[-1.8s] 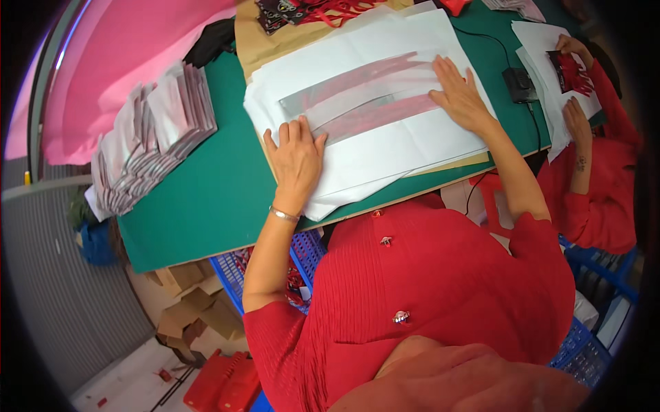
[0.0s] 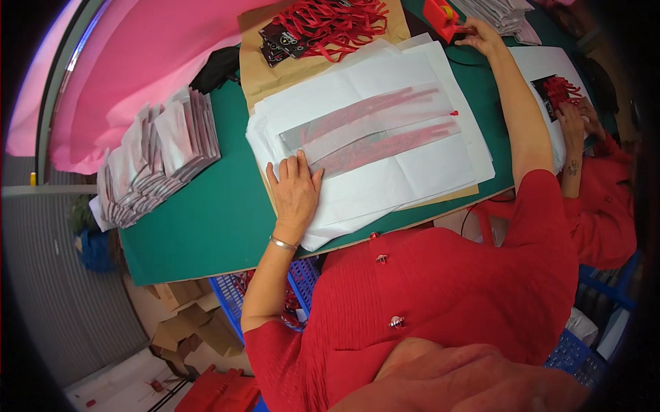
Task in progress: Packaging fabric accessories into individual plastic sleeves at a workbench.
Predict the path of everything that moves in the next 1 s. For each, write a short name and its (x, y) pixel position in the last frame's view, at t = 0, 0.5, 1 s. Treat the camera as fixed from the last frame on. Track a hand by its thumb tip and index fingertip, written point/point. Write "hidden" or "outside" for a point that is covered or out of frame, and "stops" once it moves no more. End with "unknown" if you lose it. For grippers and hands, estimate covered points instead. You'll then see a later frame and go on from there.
small piece of clear tape: (457, 36) (457, 44) (383, 93)
right hand: (462, 21)/(463, 20) (468, 34)/(467, 34) (401, 88)/(388, 88)

